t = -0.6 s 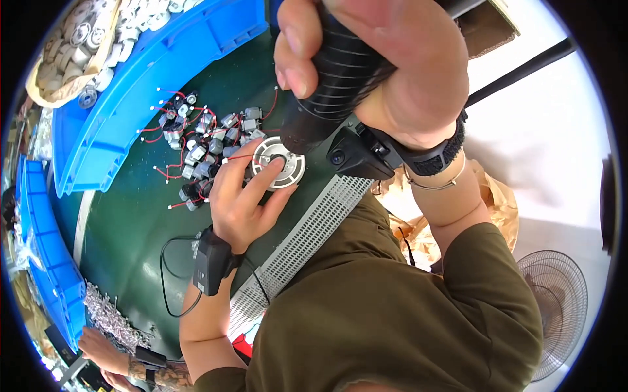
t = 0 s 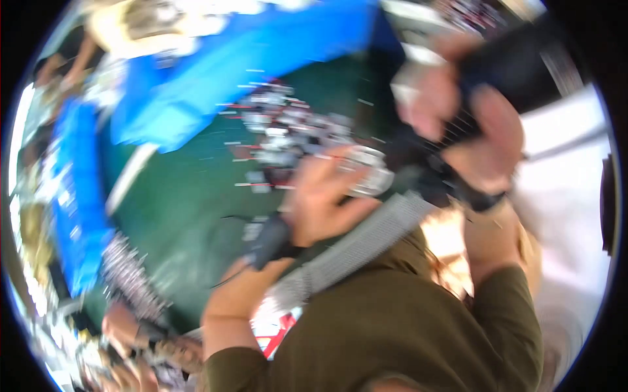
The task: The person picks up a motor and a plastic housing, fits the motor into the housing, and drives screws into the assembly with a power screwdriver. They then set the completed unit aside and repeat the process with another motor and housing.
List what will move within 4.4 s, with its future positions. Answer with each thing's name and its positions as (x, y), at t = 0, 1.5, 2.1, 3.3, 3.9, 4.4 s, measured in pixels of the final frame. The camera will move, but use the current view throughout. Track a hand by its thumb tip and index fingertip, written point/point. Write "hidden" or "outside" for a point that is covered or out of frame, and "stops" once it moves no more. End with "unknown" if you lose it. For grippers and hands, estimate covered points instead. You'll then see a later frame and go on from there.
round white plastic housing with fitted motor: (366, 171) (371, 175) (371, 173) (383, 175) (202, 145) hidden
black power screwdriver: (481, 90) (451, 111) (453, 109) (475, 118) (520, 122) (490, 77)
left hand: (369, 200)/(366, 169) (368, 196)/(368, 172) (368, 194)/(366, 171) (388, 198)/(383, 176) (255, 146)/(219, 130) (143, 189)/(127, 185)
right hand: (478, 115)/(428, 46) (478, 71)/(439, 33) (432, 75)/(424, 40) (446, 153)/(437, 97) (549, 152)/(515, 65) (475, 104)/(435, 23)

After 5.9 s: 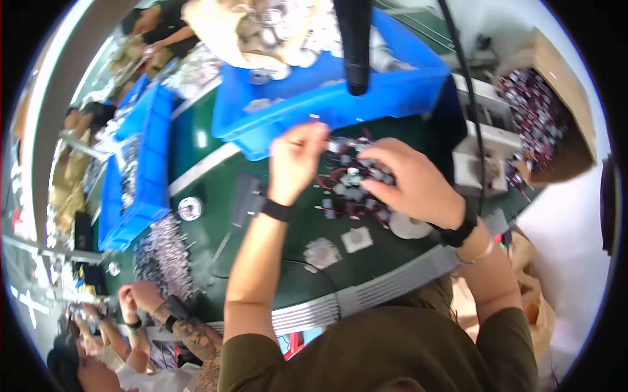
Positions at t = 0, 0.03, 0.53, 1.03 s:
small grey motor with red wires: hidden hidden (418, 182) (441, 168)
left hand: (324, 129)/(327, 134) (328, 133)/(331, 136) (272, 81)/(258, 76) (288, 115)/(279, 110)
right hand: (369, 185)/(366, 157) (369, 183)/(366, 154) (417, 198)/(410, 178) (439, 183)/(436, 159)

